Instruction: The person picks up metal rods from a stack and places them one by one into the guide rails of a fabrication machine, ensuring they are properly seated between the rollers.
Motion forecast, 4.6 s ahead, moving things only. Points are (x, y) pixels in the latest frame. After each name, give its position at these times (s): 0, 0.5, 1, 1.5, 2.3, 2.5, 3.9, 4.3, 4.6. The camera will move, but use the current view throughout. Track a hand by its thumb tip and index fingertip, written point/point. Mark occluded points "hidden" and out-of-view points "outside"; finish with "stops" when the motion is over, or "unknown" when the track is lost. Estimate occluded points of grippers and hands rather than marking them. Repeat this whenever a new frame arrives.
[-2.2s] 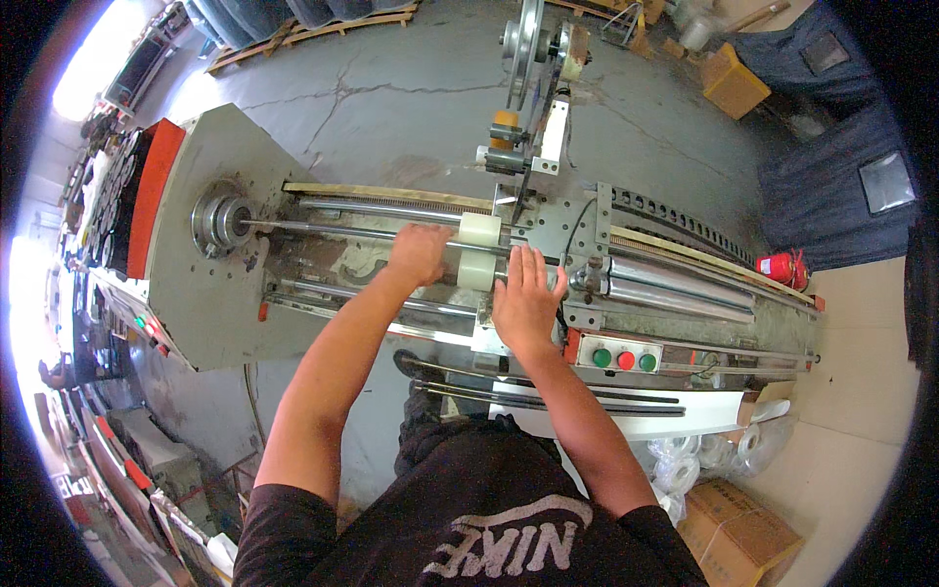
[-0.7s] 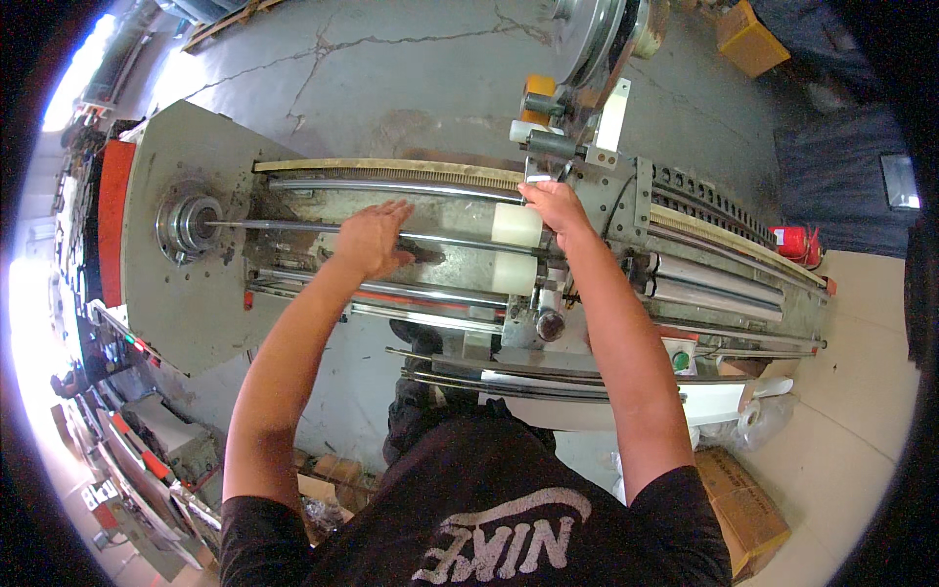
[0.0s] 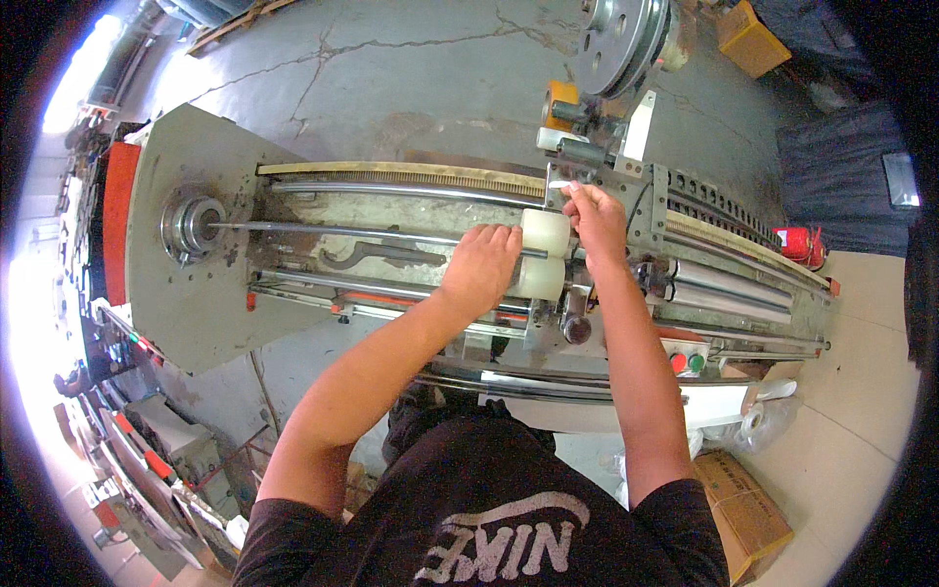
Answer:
small strip of tape: hidden hidden hidden hidden hidden hidden (525, 253) (539, 237) (540, 227)
left hand: (503, 261)/(514, 230) (497, 263)/(510, 224) (506, 261)/(506, 218) (497, 246)/(488, 235) (513, 255)/(509, 198) (523, 254)/(518, 195) (527, 243)/(520, 245) (522, 237)/(520, 246) (521, 232)/(514, 230)
right hand: (570, 186)/(559, 195) (560, 292)/(545, 296) (583, 346)/(582, 335) (583, 332)/(573, 305) (574, 323)/(569, 309) (570, 322)/(572, 309) (523, 265)/(533, 259) (558, 248)/(556, 242) (555, 225)/(558, 227)

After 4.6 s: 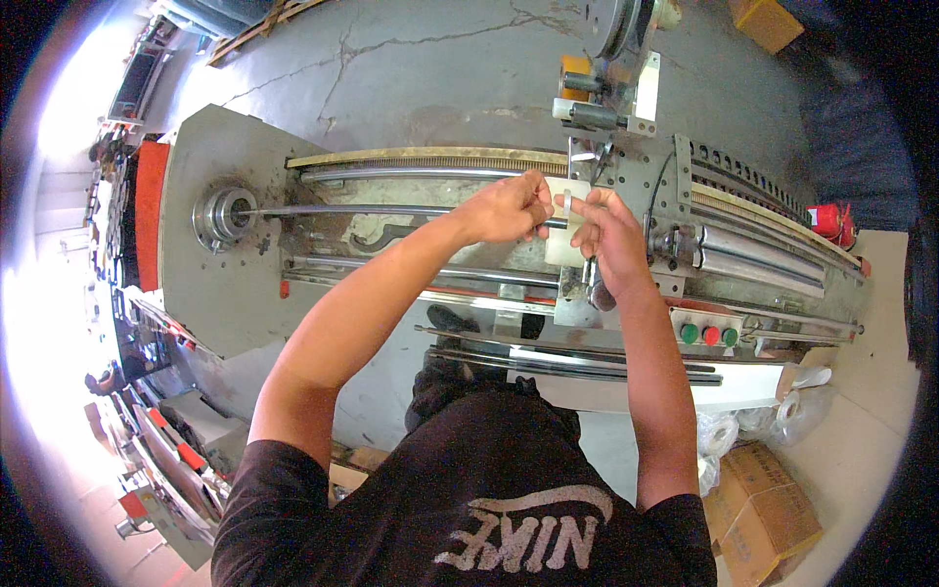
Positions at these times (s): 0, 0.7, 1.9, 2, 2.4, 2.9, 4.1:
long tapered metal rod: (408, 210) (407, 209) (426, 205) (429, 206) (423, 212) (415, 220) (562, 376)
small strip of tape: (566, 203) (564, 242) hidden hidden hidden hidden hidden
left hand: (548, 209)/(541, 208) (551, 211)/(535, 206) (549, 219)/(540, 212) (548, 221)/(539, 213) (547, 233)/(537, 224) (527, 237)/(525, 221) (470, 374)/(472, 363)
right hand: (581, 200)/(584, 202) (578, 237)/(579, 238) (542, 383)/(530, 358) (575, 340)/(578, 318) (590, 309)/(596, 296) (471, 237)/(466, 228) (689, 376)/(679, 388)

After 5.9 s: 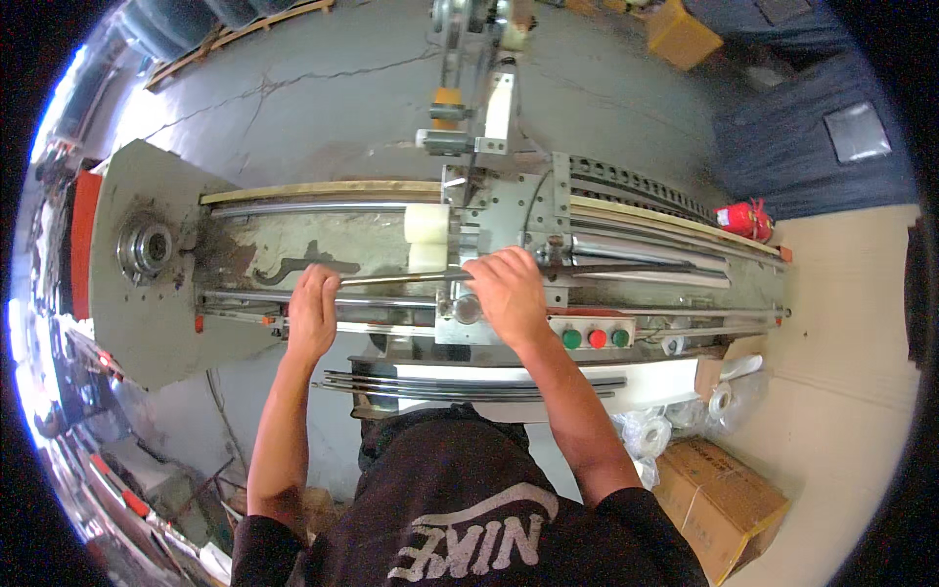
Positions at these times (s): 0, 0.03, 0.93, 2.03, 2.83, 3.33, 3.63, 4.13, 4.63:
long tapered metal rod: (491, 273) (487, 270) (487, 252) (506, 273) (506, 262) (495, 263) stops
left hand: (331, 279)/(333, 285) (331, 276)/(333, 281) (414, 193)/(408, 181) (396, 278)/(399, 278) (425, 269)/(424, 268) (424, 280)/(410, 257) (421, 278)/(422, 261) (421, 276)/(422, 222) (413, 270)/(426, 217)
right hand: (470, 282)/(469, 267) (469, 281)/(469, 264) (471, 262)/(474, 244) (474, 285)/(474, 266) (472, 270)/(473, 256) (475, 273)/(477, 254) (474, 272)/(477, 256) (472, 271)/(476, 257) (435, 272)/(445, 262)

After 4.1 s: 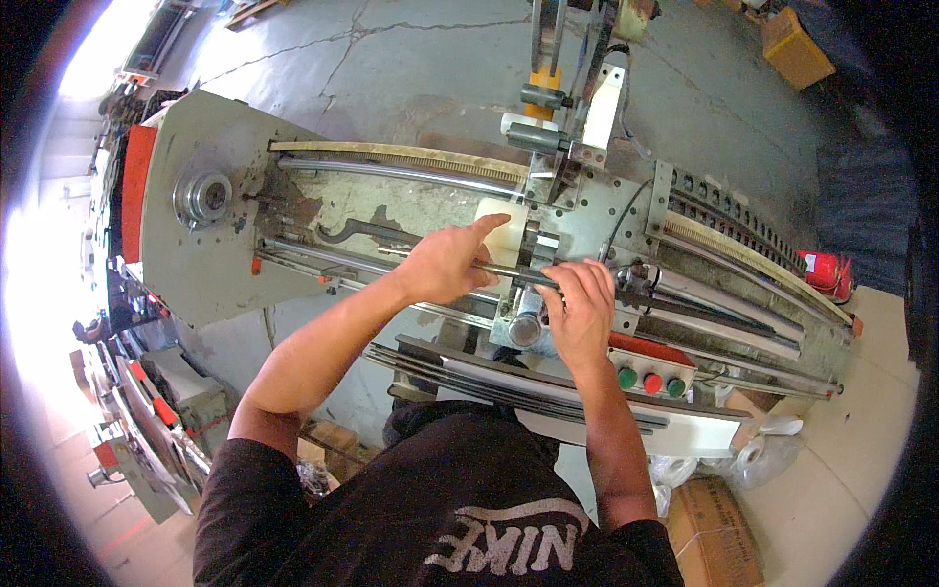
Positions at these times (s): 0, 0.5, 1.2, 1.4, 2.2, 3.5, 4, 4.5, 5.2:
long tapered metal rod: (572, 285) (574, 287) (573, 281) (570, 275) (603, 271) (586, 266) (571, 265) (501, 226) (474, 219)
left hand: (487, 278)/(500, 217) (480, 270)/(504, 216) (453, 258)/(446, 247) (454, 253)/(444, 242) (491, 291)/(505, 239) (495, 286)/(510, 234) (486, 281)/(504, 232) (344, 236)/(350, 186) (340, 240)/(342, 197)
right hand: (543, 287)/(551, 273) (503, 280)/(516, 269) (499, 273)/(517, 260) (522, 276)/(542, 241) (599, 325)/(622, 299) (525, 405)/(527, 383) (493, 406)/(493, 385) (453, 369)/(455, 343) (645, 297)/(688, 275)

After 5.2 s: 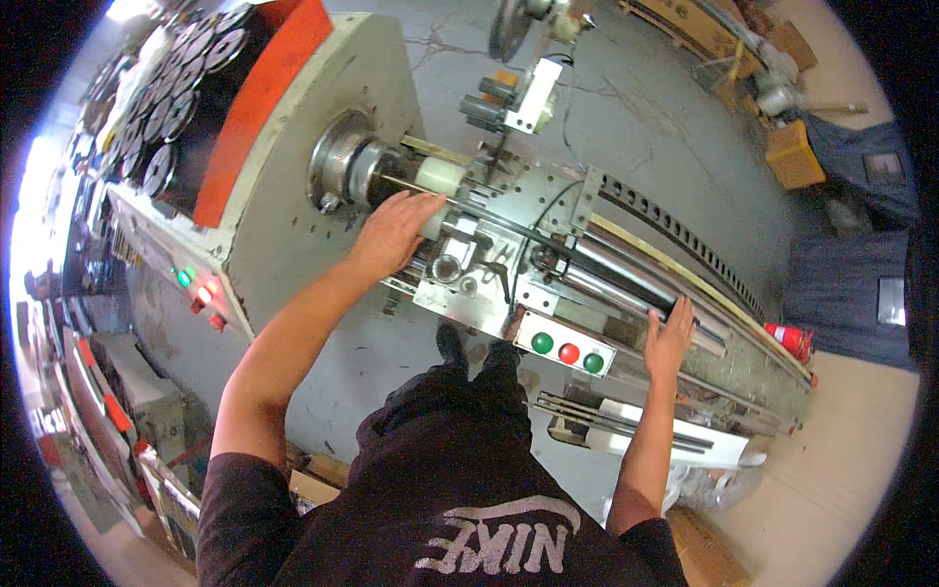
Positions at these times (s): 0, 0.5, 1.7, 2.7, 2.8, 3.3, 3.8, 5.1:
long tapered metal rod: (543, 239) (544, 237) (525, 227) (499, 217) (494, 216) (478, 209) (463, 205) (413, 189)
left hand: (418, 236)/(441, 197) (403, 209)/(414, 169) (398, 202)/(411, 171) (404, 201)/(415, 186) (407, 204)/(419, 186) (361, 195)/(373, 166) (412, 214)/(425, 193) (427, 221)/(436, 197)

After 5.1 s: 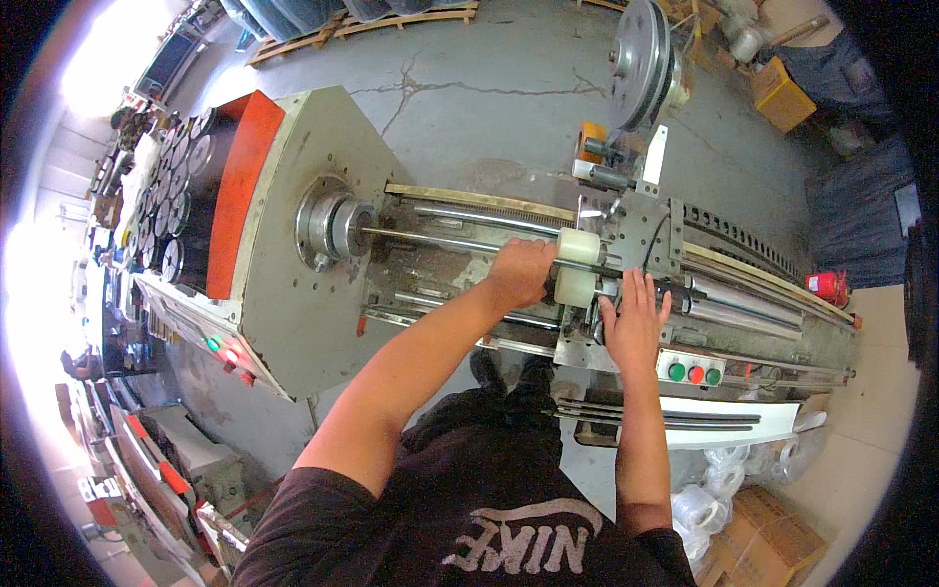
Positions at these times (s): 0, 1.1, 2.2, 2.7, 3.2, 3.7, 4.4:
long tapered metal rod: (521, 255) (510, 251) (504, 248) (508, 247) (493, 254) (481, 258) (480, 257)
left hand: (538, 284)/(544, 260) (546, 285)/(555, 252) (464, 262)/(461, 229) (546, 281)/(550, 249) (432, 262)/(431, 229) (484, 272)/(481, 229) (563, 289)/(573, 257)
right hand: (608, 301)/(631, 273) (605, 293)/(630, 270) (587, 290)/(612, 262) (597, 295)/(620, 265) (612, 273)/(625, 253) (588, 223)/(591, 226) (613, 232)/(606, 240)

